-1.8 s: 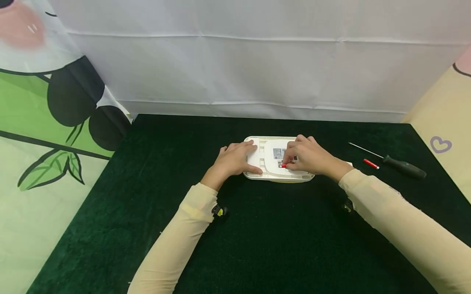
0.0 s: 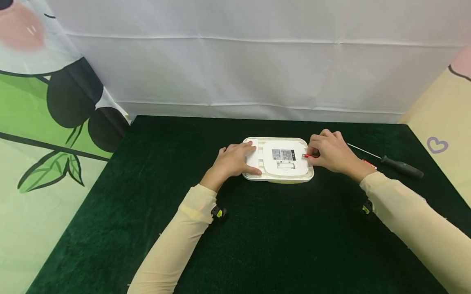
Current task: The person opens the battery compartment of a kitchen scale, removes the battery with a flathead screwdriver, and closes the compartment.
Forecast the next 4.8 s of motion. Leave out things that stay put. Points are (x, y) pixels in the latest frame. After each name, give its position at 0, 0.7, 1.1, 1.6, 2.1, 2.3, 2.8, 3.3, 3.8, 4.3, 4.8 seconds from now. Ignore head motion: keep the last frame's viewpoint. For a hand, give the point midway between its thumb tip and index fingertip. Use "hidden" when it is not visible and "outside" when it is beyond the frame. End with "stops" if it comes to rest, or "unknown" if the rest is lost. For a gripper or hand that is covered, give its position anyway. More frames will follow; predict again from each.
red battery: (309, 156) (365, 163) (366, 164) hidden hidden hidden hidden hidden (369, 167) stops
white battery cover: (344, 165) (344, 165) (344, 165) (344, 165) (341, 164) (340, 164) (339, 162) (330, 158) (290, 165) (284, 165) (284, 164)
right hand: (303, 158) (355, 165) (357, 167) (348, 166) (338, 169) (337, 169) (336, 168) (329, 161) (290, 163) (281, 168) (282, 168)

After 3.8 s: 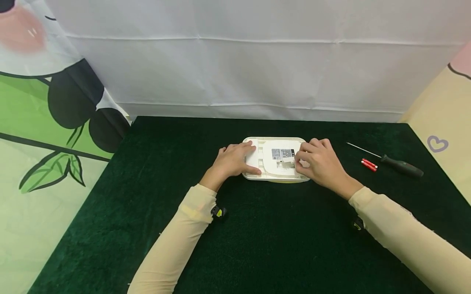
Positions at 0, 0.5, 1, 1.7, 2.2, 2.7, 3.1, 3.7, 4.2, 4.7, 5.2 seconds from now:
right hand: (290, 163) (281, 167) (281, 167) (282, 167) (282, 168) (283, 150) (283, 151) (292, 152) (307, 154) stops

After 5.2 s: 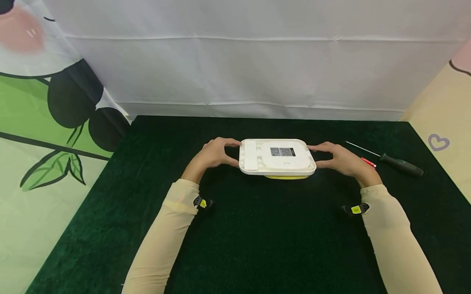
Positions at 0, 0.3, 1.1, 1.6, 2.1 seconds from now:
white and yellow kitchen scale: (277, 158) (279, 157) (279, 148) (279, 144) hidden
right hand: (303, 156) (305, 155) (309, 149) (309, 147) unknown

